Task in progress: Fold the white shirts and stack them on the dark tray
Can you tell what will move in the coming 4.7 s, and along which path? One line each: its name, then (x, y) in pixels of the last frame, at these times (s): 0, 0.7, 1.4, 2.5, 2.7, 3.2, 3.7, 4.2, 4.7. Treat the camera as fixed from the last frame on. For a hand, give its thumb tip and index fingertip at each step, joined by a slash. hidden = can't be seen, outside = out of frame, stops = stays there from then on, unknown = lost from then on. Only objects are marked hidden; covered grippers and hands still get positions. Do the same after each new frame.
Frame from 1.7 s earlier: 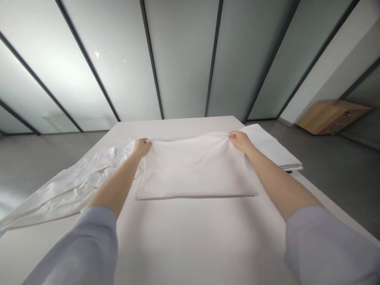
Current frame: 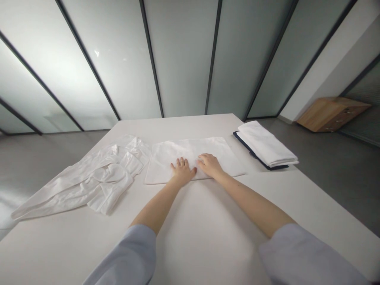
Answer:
white folded shirt: (193, 158) (193, 158) (192, 163) (191, 171) (192, 170) (192, 172) (191, 174) (190, 172) (194, 171)
left hand: (195, 169)/(186, 160) (171, 170)/(164, 161) (179, 175)/(178, 165) (169, 162)/(164, 162) (173, 162)/(169, 161) (171, 156)/(166, 149) (173, 167)/(173, 156) (172, 167)/(172, 165) (169, 150)/(164, 151)
right hand: (199, 161)/(198, 158) (214, 166)/(215, 158) (198, 167)/(202, 159) (212, 161)/(215, 159) (212, 159)/(214, 156) (215, 160)/(212, 152) (213, 167)/(208, 157) (214, 167)/(209, 163) (221, 146)/(221, 146)

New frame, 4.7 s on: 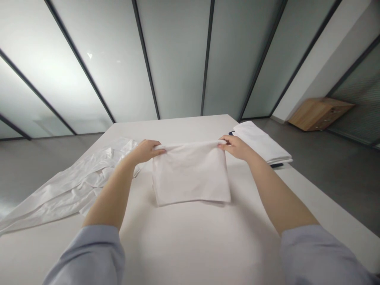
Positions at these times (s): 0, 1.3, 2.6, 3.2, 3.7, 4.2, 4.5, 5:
white folded shirt: (191, 173) (187, 154) (188, 154) (187, 154) (188, 154) (188, 155) (190, 155) (186, 157)
left hand: (166, 151)/(160, 153) (161, 167)/(158, 164) (163, 163)/(160, 166) (158, 160)/(160, 165) (161, 163)/(160, 164) (161, 165)/(159, 156) (167, 174)/(170, 162) (163, 165)/(163, 164)
right hand: (218, 146)/(217, 147) (212, 168)/(205, 163) (213, 168)/(206, 163) (213, 167)/(207, 163) (214, 165)/(209, 160) (214, 165)/(209, 161) (214, 165)/(209, 161) (211, 170)/(207, 161)

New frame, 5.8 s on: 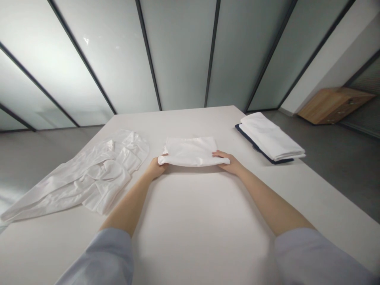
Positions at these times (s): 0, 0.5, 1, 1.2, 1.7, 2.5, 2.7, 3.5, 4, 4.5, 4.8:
white folded shirt: (192, 153) (189, 153) (189, 159) (188, 159) (189, 159) (194, 157) (195, 157) (199, 158) (218, 158) (245, 162) (269, 135)
left hand: (168, 163)/(170, 157) (164, 154)/(163, 162) (163, 156)/(162, 163) (163, 156)/(160, 152) (181, 172)/(177, 153) (165, 160)/(161, 149) stops
right hand: (215, 163)/(212, 157) (216, 153)/(216, 157) (216, 158)/(217, 160) (216, 158)/(217, 148) (203, 169)/(203, 154) (208, 157)/(211, 158) (202, 155)/(208, 159) (204, 156)/(204, 155) (225, 156)/(223, 155) (246, 148)/(250, 151) (277, 119)/(280, 125)

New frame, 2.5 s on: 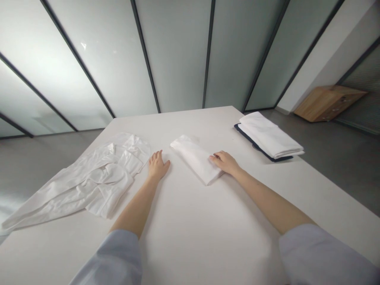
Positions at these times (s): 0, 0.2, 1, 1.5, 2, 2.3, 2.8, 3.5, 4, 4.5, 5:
white folded shirt: (196, 158) (196, 158) (200, 159) (219, 158) (246, 161) (269, 134) (268, 133) (274, 132) stops
left hand: (167, 161)/(162, 150) (167, 161)/(162, 150) (167, 161)/(162, 151) (167, 161)/(162, 152) (166, 161)/(161, 152) (166, 161)/(161, 152) (165, 161)/(161, 152) (168, 163)/(166, 156) stops
right hand: (210, 157)/(212, 158) (203, 155)/(210, 159) (205, 156)/(205, 156) (226, 155)/(224, 154) (247, 147)/(250, 150) (276, 118)/(279, 124) (270, 126)/(280, 128) (214, 150)/(213, 145) (206, 161)/(204, 156) stops

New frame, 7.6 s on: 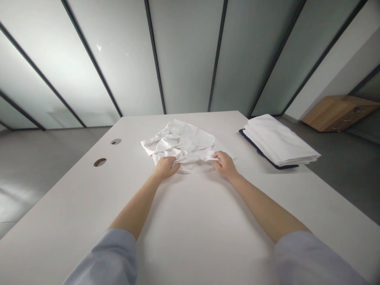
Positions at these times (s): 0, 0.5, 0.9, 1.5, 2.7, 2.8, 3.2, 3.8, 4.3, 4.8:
white button-up shirt: (185, 147) (184, 156) (183, 156) (182, 157) (180, 157) (181, 158) (180, 157) (188, 166) stops
left hand: (178, 164)/(175, 167) (179, 164)/(177, 161) (165, 162)/(160, 158) (173, 164)/(167, 156) (180, 167)/(186, 165) (178, 164)/(180, 161) (174, 164)/(167, 156) (186, 169)/(182, 151) (189, 161)/(193, 157) (182, 165)/(182, 149)
right hand: (216, 160)/(212, 158) (223, 152)/(214, 152) (214, 157)/(211, 160) (206, 166)/(209, 158) (208, 164)/(212, 157) (208, 164)/(213, 157) (208, 164)/(212, 157) (217, 163)/(216, 164) (204, 154)/(200, 147) (195, 158)/(193, 154)

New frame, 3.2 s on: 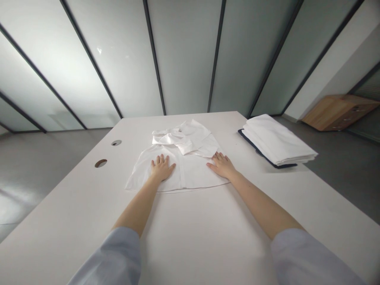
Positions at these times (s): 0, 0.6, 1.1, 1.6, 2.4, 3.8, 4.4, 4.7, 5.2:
white button-up shirt: (180, 158) (187, 167) stops
left hand: (174, 165)/(167, 157) (185, 170)/(182, 151) (188, 161)/(193, 157) (182, 165)/(182, 150) (186, 165)/(187, 162) (171, 154)/(159, 142) (176, 157)/(174, 152) (185, 163)/(185, 158) (196, 177)/(192, 155)
right hand: (208, 164)/(212, 157) (217, 163)/(215, 164) (203, 154)/(200, 147) (195, 158)/(193, 155) (191, 160)/(188, 160) (190, 164)/(187, 162) (212, 145)/(210, 145) (217, 141)/(217, 143) (241, 132)/(242, 128)

